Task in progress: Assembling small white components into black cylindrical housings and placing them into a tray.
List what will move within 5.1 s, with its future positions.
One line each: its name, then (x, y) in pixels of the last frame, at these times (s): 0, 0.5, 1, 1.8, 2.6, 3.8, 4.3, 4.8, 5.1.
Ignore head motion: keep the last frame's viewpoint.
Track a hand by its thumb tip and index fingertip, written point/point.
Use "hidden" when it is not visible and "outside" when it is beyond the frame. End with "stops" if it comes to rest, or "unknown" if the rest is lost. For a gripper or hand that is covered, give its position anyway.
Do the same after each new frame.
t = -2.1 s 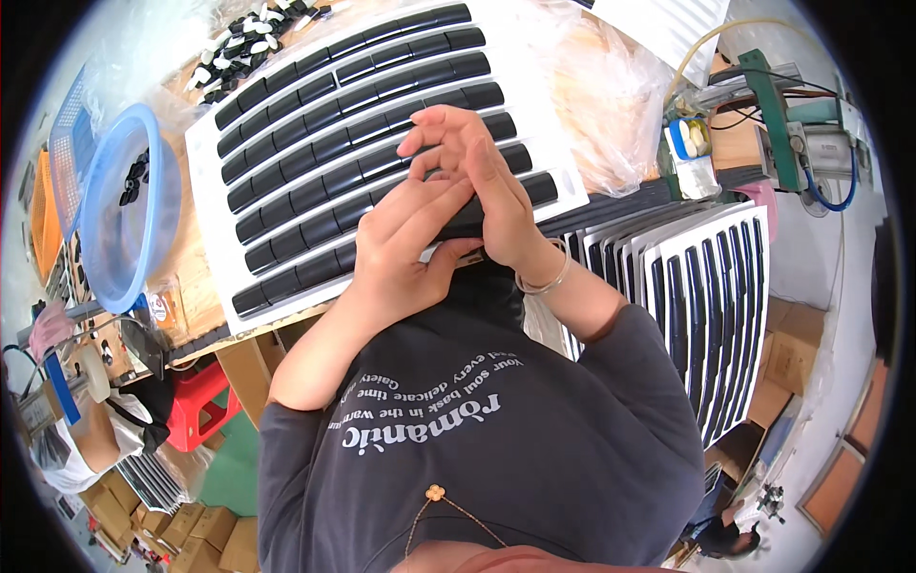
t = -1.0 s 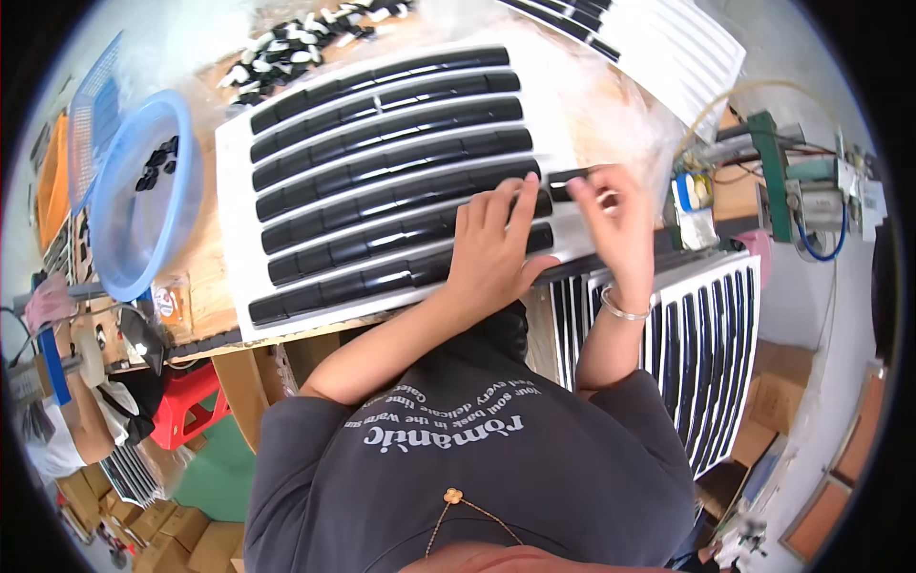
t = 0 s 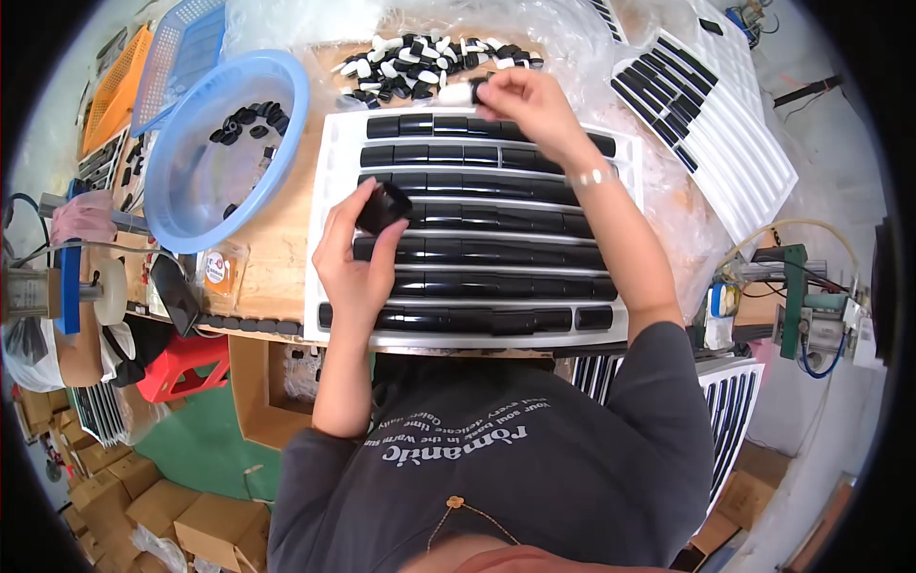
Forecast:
black cylindrical housing: (382, 209) (437, 235) (498, 280) (616, 315) hidden hidden hidden hidden hidden
black cylindrical housing: (371, 279) (371, 279) (371, 279) (371, 279) (371, 279) (341, 267) (342, 268) (333, 268) (346, 279)
white insert with black base: (462, 93) (467, 211) hidden hidden hidden hidden hidden hidden hidden
white insert with black base: hidden hidden hidden hidden hidden (409, 210) (373, 249) (374, 259) (379, 269)
left hand: (396, 224)/(375, 186) (438, 248)/(438, 204) (490, 288)/(497, 244) (521, 313)/(541, 277) (318, 269)/(328, 248) (334, 284)/(343, 258) (349, 278)/(353, 257) (340, 279)/(347, 257) (357, 287)/(369, 266)
right hand: (480, 90)/(479, 95) (473, 230)/(485, 223) (527, 231)/(463, 177) (621, 315)/(632, 305) (503, 81)/(494, 76) (432, 208)/(416, 185) (400, 257)/(387, 231) (398, 269)/(385, 242) (388, 281)/(372, 260)

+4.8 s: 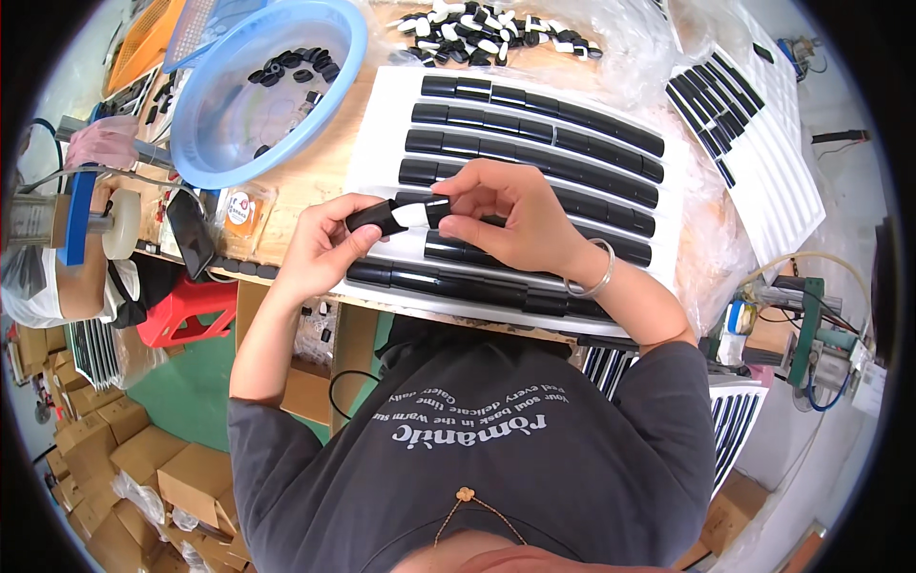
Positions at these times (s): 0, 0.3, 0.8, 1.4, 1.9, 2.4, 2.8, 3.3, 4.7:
black cylindrical housing: (372, 219) (388, 231) (418, 213) (397, 238) hidden hidden hidden (368, 233) (368, 233)
black cylindrical housing: (442, 246) (442, 246) (442, 246) (442, 246) (446, 246) (414, 238) (435, 232) (468, 252) hidden
black cylindrical housing: (483, 251) (483, 251) (483, 251) (483, 251) (483, 251) (483, 251) hidden hidden (424, 236)
white insert with black base: hidden hidden hidden hidden (483, 105) (467, 207) (459, 230) hidden hidden
left hand: (378, 231)/(387, 210) (397, 242)/(411, 222) (410, 231)/(420, 207) (394, 240)/(382, 228) (430, 263)/(457, 255) (416, 257)/(428, 235) (431, 248)/(444, 211) (455, 276)/(470, 235) (413, 248)/(433, 215)
right hand: (446, 228)/(436, 197) (433, 239)/(419, 214) (435, 145)/(405, 146) (510, 50)/(523, 49) (494, 110)/(486, 96) (482, 217)/(480, 198) (461, 246)/(462, 224) (471, 204)/(446, 192) (512, 48)/(521, 47)

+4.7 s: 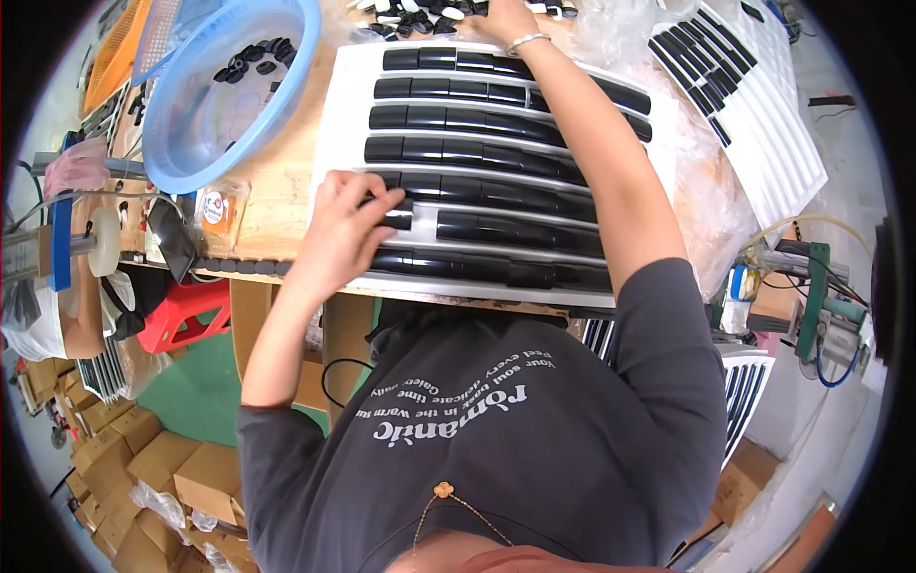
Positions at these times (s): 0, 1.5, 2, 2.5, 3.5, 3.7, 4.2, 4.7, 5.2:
black cylindrical housing: (392, 216) (432, 211) (447, 183) (436, 228) hidden hidden hidden hidden hidden
black cylindrical housing: (458, 225) (458, 225) (458, 225) (458, 225) (487, 228) (469, 191) (435, 206) (443, 211) (423, 222)
white insert with black base: hidden hidden hidden hidden (549, 153) (536, 187) (506, 201) (516, 193) (507, 221)
left hand: (384, 229)/(399, 193) (438, 233)/(447, 189) (440, 207)/(450, 164) (429, 246)/(450, 213) (484, 242)/(499, 217) (478, 213)/(484, 178) (476, 200)/(471, 204) (465, 227)/(472, 167) (469, 224)/(460, 226)
right hand: (477, 14)/(488, 13) (461, 204)/(461, 195) (448, 102)/(407, 121) (535, 9)/(528, 4) (554, 173)/(558, 142) (546, 197)/(548, 167) (519, 215)/(526, 188) (537, 197)/(535, 172) (522, 228)/(530, 202)

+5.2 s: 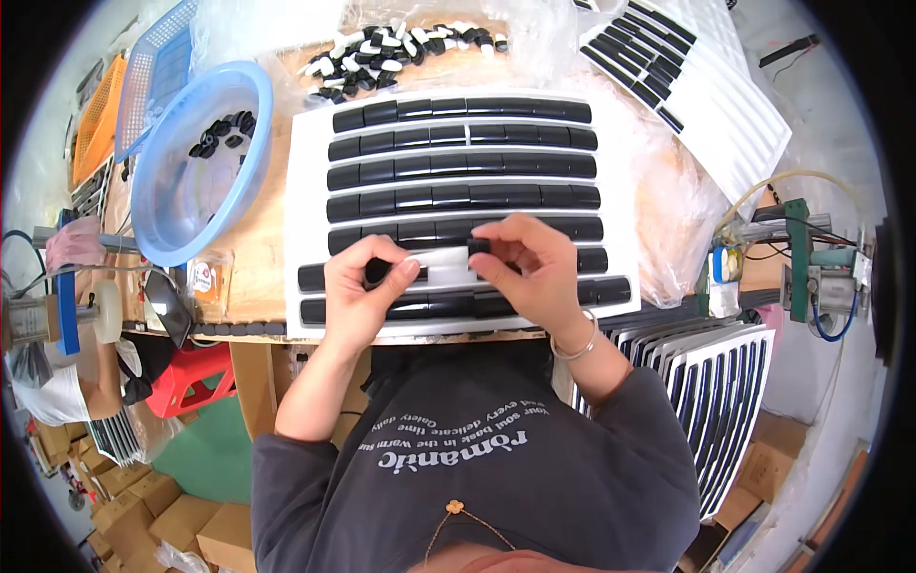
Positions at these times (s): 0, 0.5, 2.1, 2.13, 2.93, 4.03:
black cylindrical housing: (378, 268) (418, 256) (450, 275) (447, 273) (431, 267) hidden
white insert with black base: (457, 255) (492, 231) hidden hidden hidden hidden
white insert with black base: hidden hidden hidden hidden (488, 47) (540, 251)
left hand: (423, 264)/(414, 267) (437, 280)/(423, 200) (474, 292)/(479, 266) (469, 283)/(474, 258) (452, 275)/(449, 252) (487, 276)/(505, 246)
right hand: (471, 259)/(474, 233) (507, 235)/(508, 211) (460, 211)/(400, 187) (449, 204)/(391, 184) (493, 35)/(489, 34) (553, 262)/(557, 238)

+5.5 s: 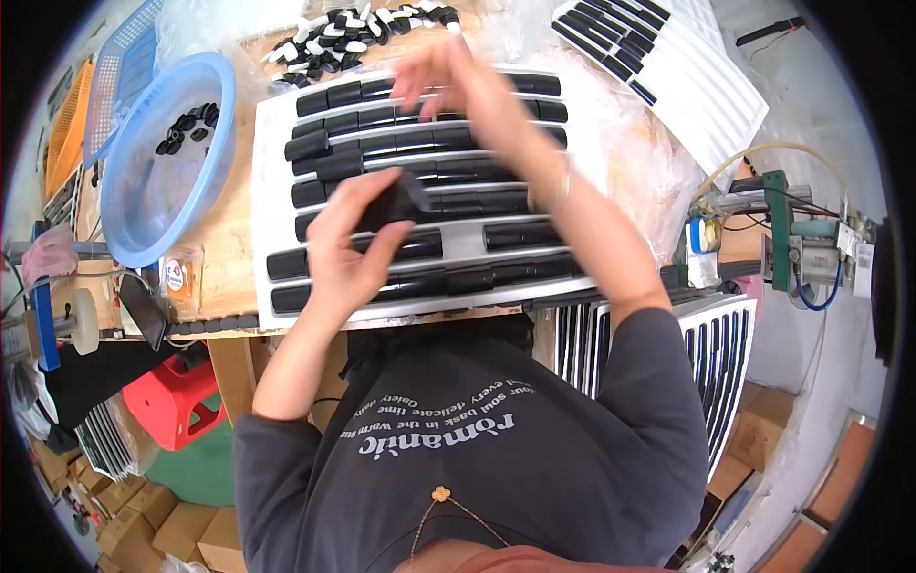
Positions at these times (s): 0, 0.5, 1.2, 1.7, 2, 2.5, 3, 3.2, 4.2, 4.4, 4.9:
black cylindrical housing: (391, 203) (460, 239) hidden hidden hidden hidden (461, 237) (461, 237) (461, 237) (461, 237) hidden
black cylindrical housing: (504, 236) (504, 236) (510, 234) (504, 233) (517, 245) (535, 259) (536, 286) (530, 287) (517, 314) (514, 302) (507, 242)
white insert with black base: hidden hidden (578, 168) (539, 227) (545, 244) hidden hidden hidden hidden hidden hidden
left hand: (411, 230)/(409, 182) (455, 260)/(470, 227) (497, 249)/(519, 234) (514, 250)/(522, 213) (519, 266)/(535, 226) (524, 275)/(544, 241) (526, 308)/(551, 268) (520, 303)/(544, 266) (507, 326)/(531, 293) (503, 319)/(526, 284) (498, 260)/(514, 232)
right hand: (451, 37)/(391, 71) (455, 9)/(450, 5) (592, 172)/(595, 167) (549, 238)/(551, 238) (570, 233)/(551, 232) (570, 211)/(524, 199) (580, 198)/(516, 202) (576, 208)/(525, 219) (558, 255)/(524, 227) (549, 247)/(501, 214) (606, 217)/(608, 217)

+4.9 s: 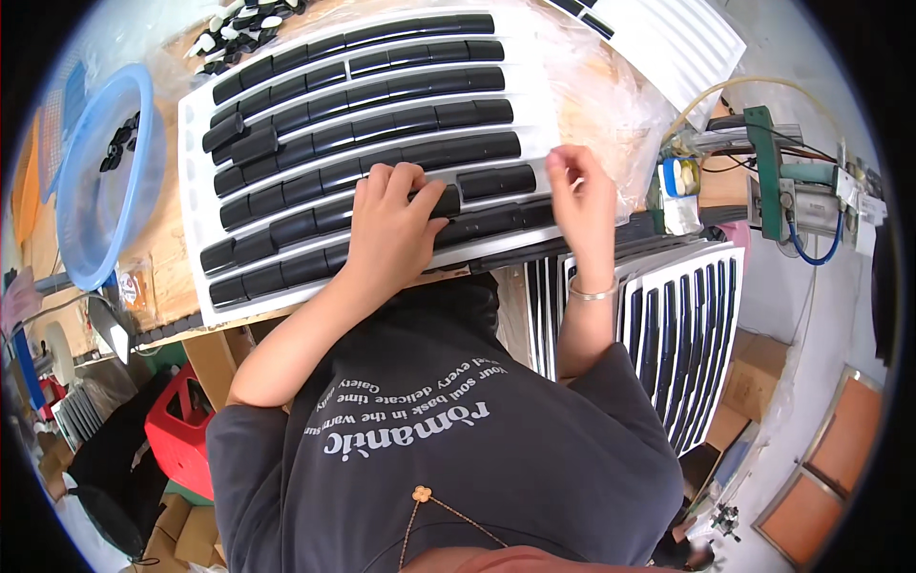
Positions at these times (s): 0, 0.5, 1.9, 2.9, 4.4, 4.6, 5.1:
black cylindrical housing: (479, 183) (479, 183) (501, 181) (489, 195) (499, 175) (432, 191) hidden
black cylindrical housing: (518, 179) (518, 179) (518, 179) hidden (530, 146) (363, 126) (232, 207)
white insert with black base: hidden hidden (559, 135) (512, 197) hidden hidden hidden
left hand: (431, 221)/(441, 188) (463, 206)/(479, 164) (488, 201)/(510, 181) (477, 217)/(502, 167) (508, 190)/(505, 117) (371, 147)/(345, 91) (239, 219)/(202, 180)
right hand: (551, 158)/(555, 157) (490, 93)/(500, 90) (578, 141)/(585, 126) (518, 206)/(522, 170) (538, 146)/(551, 153) (383, 82)/(384, 62) outside

